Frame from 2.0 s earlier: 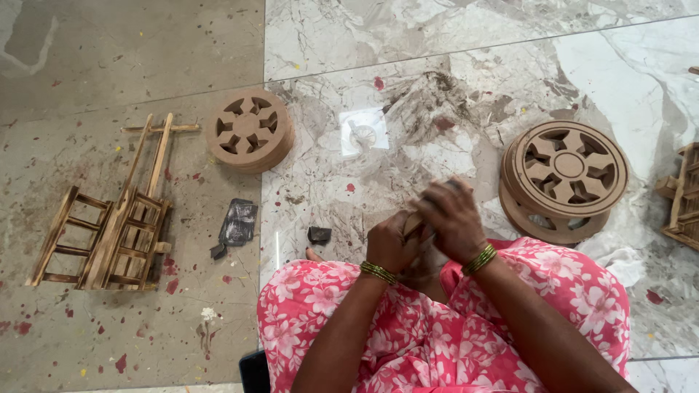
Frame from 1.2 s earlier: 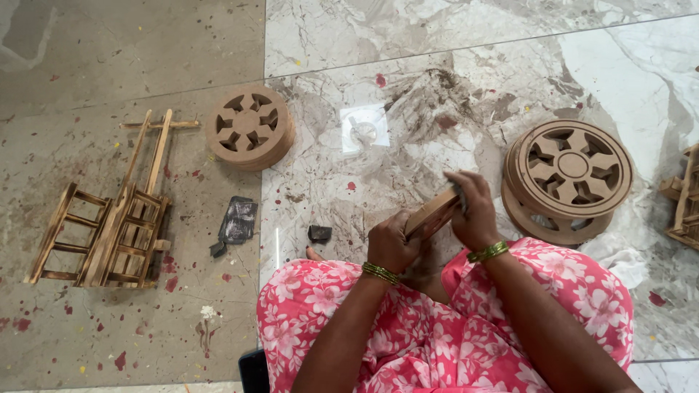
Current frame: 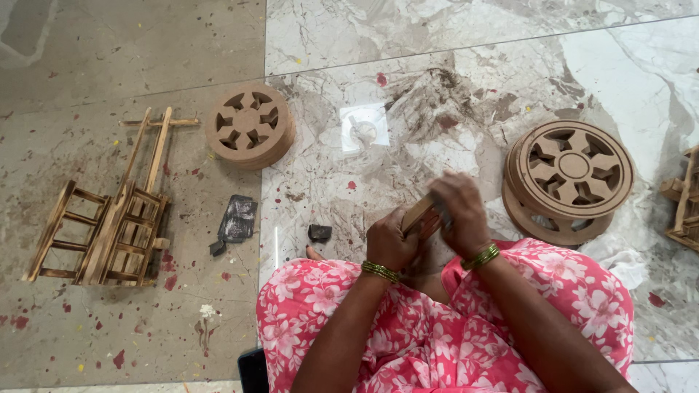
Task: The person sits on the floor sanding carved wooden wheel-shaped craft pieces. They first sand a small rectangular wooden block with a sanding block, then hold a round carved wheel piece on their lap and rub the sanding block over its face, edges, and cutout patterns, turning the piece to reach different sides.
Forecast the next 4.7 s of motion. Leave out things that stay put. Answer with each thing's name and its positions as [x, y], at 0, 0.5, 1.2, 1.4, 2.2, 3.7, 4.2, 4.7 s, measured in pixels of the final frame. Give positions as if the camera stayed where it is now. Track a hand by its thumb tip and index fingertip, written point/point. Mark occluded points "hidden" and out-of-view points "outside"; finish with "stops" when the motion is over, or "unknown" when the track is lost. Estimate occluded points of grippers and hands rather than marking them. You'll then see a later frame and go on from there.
carved wooden wheel: [423, 213] [431, 209] [436, 207] [423, 214] [429, 212] stops
folded dark sandpaper pad: [440, 207] [456, 195] [467, 189] [424, 224] [421, 227] [457, 194] [463, 194] [458, 199]
right hand: [442, 198]/[427, 183] [452, 193]/[445, 173] [463, 195]/[454, 171] [423, 215]/[413, 206] [411, 219]/[405, 205] [460, 195]/[447, 174] [468, 196]/[450, 177] [461, 189]/[446, 182]

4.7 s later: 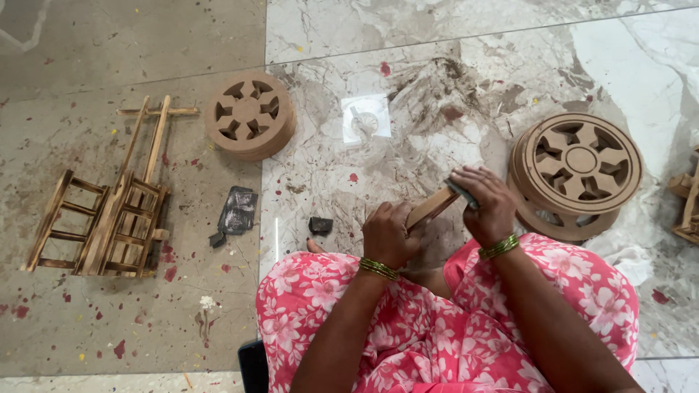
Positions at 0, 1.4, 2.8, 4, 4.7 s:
right hand: [465, 183]/[450, 175] [465, 184]/[449, 176] [456, 177]/[447, 178] [426, 203]/[415, 197] [471, 186]/[453, 168]

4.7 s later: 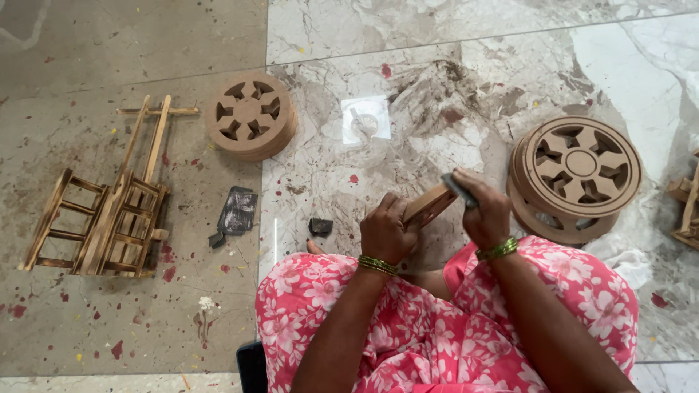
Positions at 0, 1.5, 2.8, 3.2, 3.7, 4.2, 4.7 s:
folded dark sandpaper pad: [459, 190] [436, 196] [429, 201] [431, 198] [448, 199] [423, 224] [432, 220]
left hand: [421, 214]/[409, 206] [421, 212]/[412, 209] [417, 215]/[413, 204] [420, 215]/[410, 206] [413, 217]/[395, 211] [417, 217]/[412, 201] [423, 212]/[415, 201]
right hand: [471, 188]/[453, 171] [440, 213]/[421, 212] [433, 213]/[423, 214] [438, 213]/[428, 209] [453, 200]/[441, 188] [431, 214]/[419, 200] [432, 213]/[423, 198]

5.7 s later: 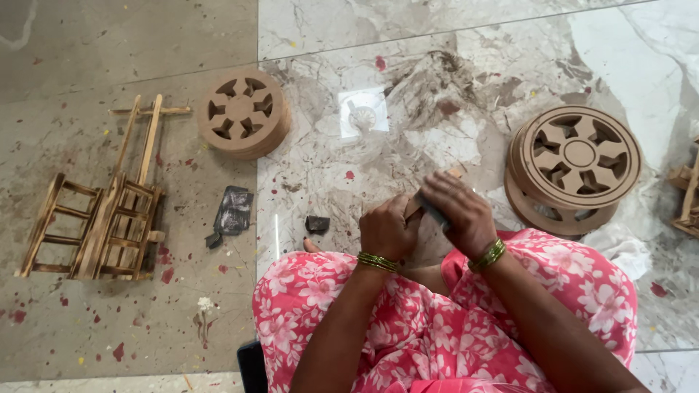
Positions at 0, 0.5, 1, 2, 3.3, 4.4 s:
carved wooden wheel: [421, 202] [422, 200] [431, 199] [435, 195] [418, 204] [436, 200]
folded dark sandpaper pad: [433, 211] [446, 186] [456, 182] [469, 177] [453, 186] [464, 178]
left hand: [421, 205]/[409, 203] [409, 206]/[402, 197] [426, 210]/[409, 195] [422, 214]/[411, 201] [407, 206]/[391, 194] [424, 215]/[414, 202]
right hand: [430, 202]/[422, 191] [460, 196]/[438, 171] [466, 184]/[447, 165] [473, 185]/[457, 162] [456, 190]/[441, 174] [474, 183]/[455, 163]

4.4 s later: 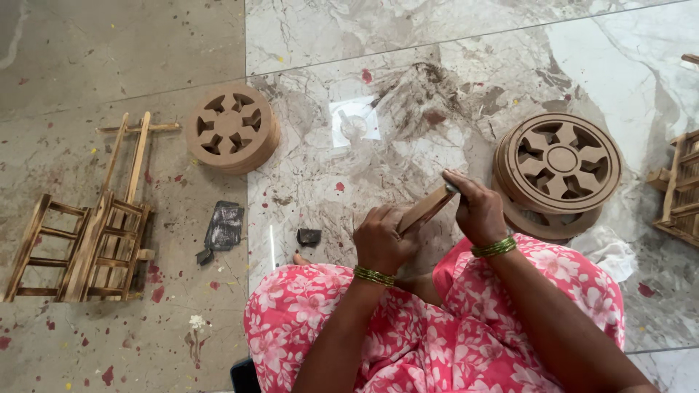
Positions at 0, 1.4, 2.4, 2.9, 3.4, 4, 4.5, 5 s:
folded dark sandpaper pad: [452, 186] [416, 218] [416, 213] [435, 196] [449, 186] [443, 194] [421, 214] [419, 211]
right hand: [463, 190]/[443, 171] [431, 216]/[412, 209] [424, 209]/[409, 206] [447, 194]/[432, 190] [462, 192]/[444, 175] [453, 190]/[434, 182] [435, 209]/[420, 205] [441, 212]/[418, 202]

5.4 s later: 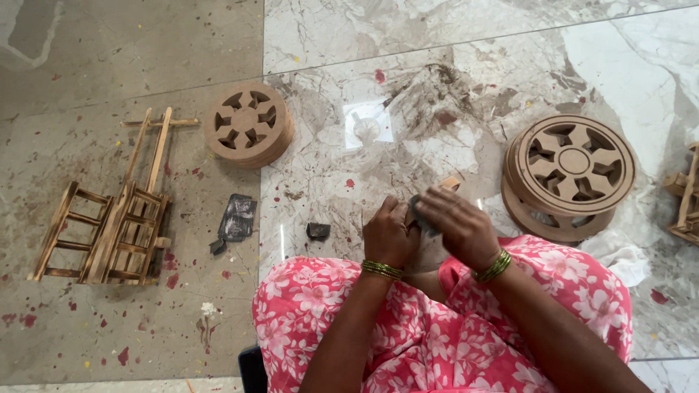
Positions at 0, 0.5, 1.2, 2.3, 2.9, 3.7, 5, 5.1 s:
folded dark sandpaper pad: [422, 215] [424, 216] [454, 184] [446, 186] [439, 188] [433, 193] [460, 187] [451, 188]
left hand: [418, 218]/[410, 206] [422, 217]/[411, 211] [411, 214]/[403, 204] [418, 216]/[410, 201] [415, 215]/[408, 201] [417, 218]/[407, 205] [412, 214]/[397, 205] [402, 216]/[387, 201]
right hand: [438, 209]/[420, 208] [445, 212]/[423, 204] [465, 196]/[450, 173] [461, 191]/[443, 175] [459, 193]/[436, 179] [441, 187]/[425, 184] [465, 191]/[445, 170] [460, 197]/[442, 183]

